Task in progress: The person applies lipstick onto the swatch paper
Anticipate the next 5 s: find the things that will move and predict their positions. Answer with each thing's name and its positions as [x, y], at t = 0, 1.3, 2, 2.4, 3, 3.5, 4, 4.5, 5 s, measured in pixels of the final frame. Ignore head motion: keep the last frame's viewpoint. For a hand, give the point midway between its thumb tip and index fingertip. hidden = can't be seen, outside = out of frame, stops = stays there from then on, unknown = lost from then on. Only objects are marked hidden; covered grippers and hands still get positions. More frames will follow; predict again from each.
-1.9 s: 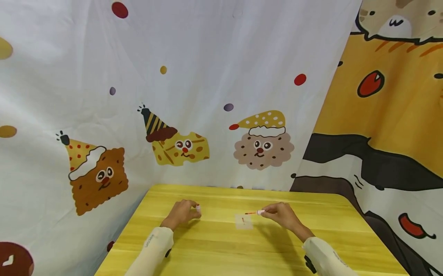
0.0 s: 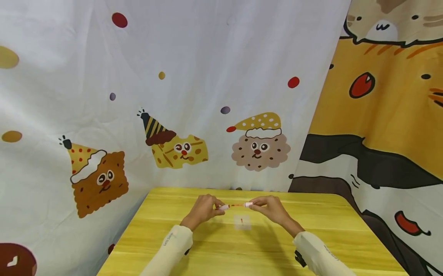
pink lipstick tube: [224, 207] [226, 206] [229, 207] [231, 207] stops

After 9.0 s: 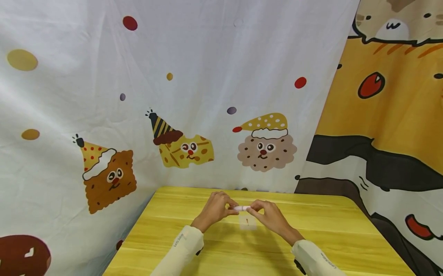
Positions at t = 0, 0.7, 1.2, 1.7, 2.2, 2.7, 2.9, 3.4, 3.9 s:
pink lipstick tube: [238, 209] [238, 208] [238, 208] [239, 209] [230, 205] [221, 210] [220, 212] [219, 216] [219, 216]
pink lipstick cap with applicator wand: [246, 208] [246, 208] [246, 208] [246, 209] [236, 201] [222, 205] [220, 205] [220, 210] [220, 210]
left hand: [240, 212] [240, 212] [241, 213] [240, 213] [232, 211] [224, 215] [222, 217] [222, 221] [222, 222]
right hand: [249, 212] [249, 210] [249, 211] [249, 211] [253, 213] [262, 217] [264, 218] stops

